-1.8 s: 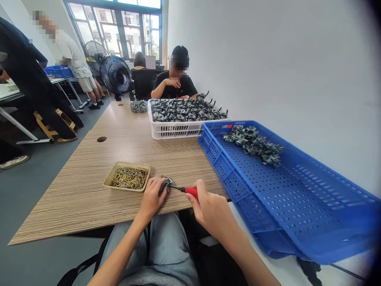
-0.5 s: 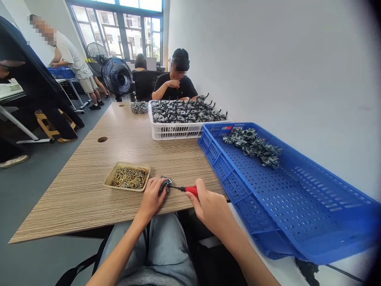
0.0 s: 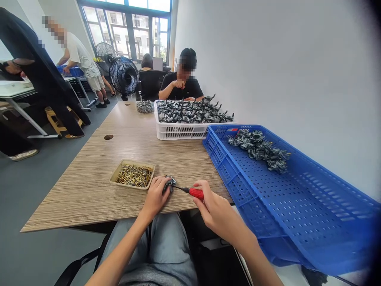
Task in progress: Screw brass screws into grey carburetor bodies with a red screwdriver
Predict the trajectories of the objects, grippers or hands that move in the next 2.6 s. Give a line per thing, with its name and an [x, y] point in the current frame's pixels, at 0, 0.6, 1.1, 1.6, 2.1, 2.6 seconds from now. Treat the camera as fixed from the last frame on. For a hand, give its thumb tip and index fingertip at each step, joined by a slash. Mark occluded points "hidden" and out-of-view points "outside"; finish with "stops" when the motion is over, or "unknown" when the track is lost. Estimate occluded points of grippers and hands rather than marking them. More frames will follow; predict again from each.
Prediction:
red-handled screwdriver: [191, 191] [192, 189] [192, 189] [193, 187] [200, 180] [183, 195]
right hand: [195, 195]/[195, 190] [195, 192]/[198, 191] [194, 192]/[197, 190] [196, 188]/[198, 187] [200, 176]/[202, 180] [182, 197]/[185, 200]

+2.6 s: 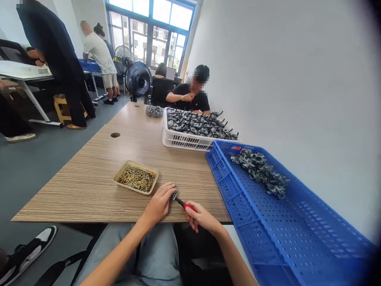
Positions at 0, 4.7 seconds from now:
left hand: [168, 196]/[179, 190] [173, 200]/[175, 201]

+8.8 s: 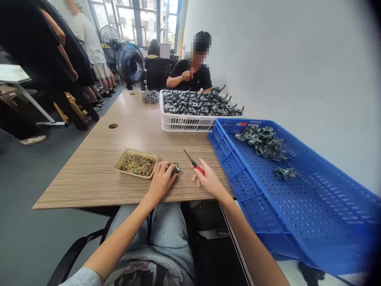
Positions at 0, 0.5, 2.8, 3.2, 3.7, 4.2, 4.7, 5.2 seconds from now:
red-handled screwdriver: [196, 166] [208, 183] [199, 184] [197, 185] [193, 188] stops
grey carburetor body: [173, 169] [170, 170] [164, 176] [170, 172] stops
left hand: [176, 173]/[177, 166] [172, 176]/[176, 174] unknown
right hand: [193, 170]/[193, 164] [208, 187]/[206, 182] [200, 185]/[199, 181] [198, 187]/[197, 183] [195, 193]/[191, 184] [196, 194]/[199, 191] [196, 191]/[202, 189] [195, 194]/[200, 187]

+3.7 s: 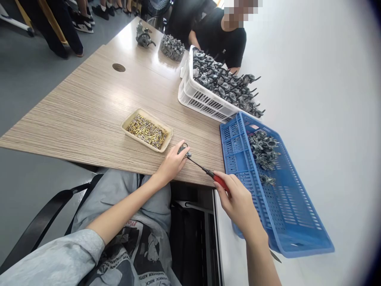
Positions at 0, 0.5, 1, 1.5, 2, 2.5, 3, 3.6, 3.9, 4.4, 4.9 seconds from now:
right hand: [217, 183]/[212, 173] [218, 184]/[219, 181] [218, 182]/[221, 180] [217, 184]/[221, 177] [219, 180]/[222, 179] [219, 180]/[223, 175] [220, 178]/[223, 176] [220, 178]/[223, 177] [219, 178]/[222, 176] [219, 178]/[222, 173] [221, 175]/[223, 174]

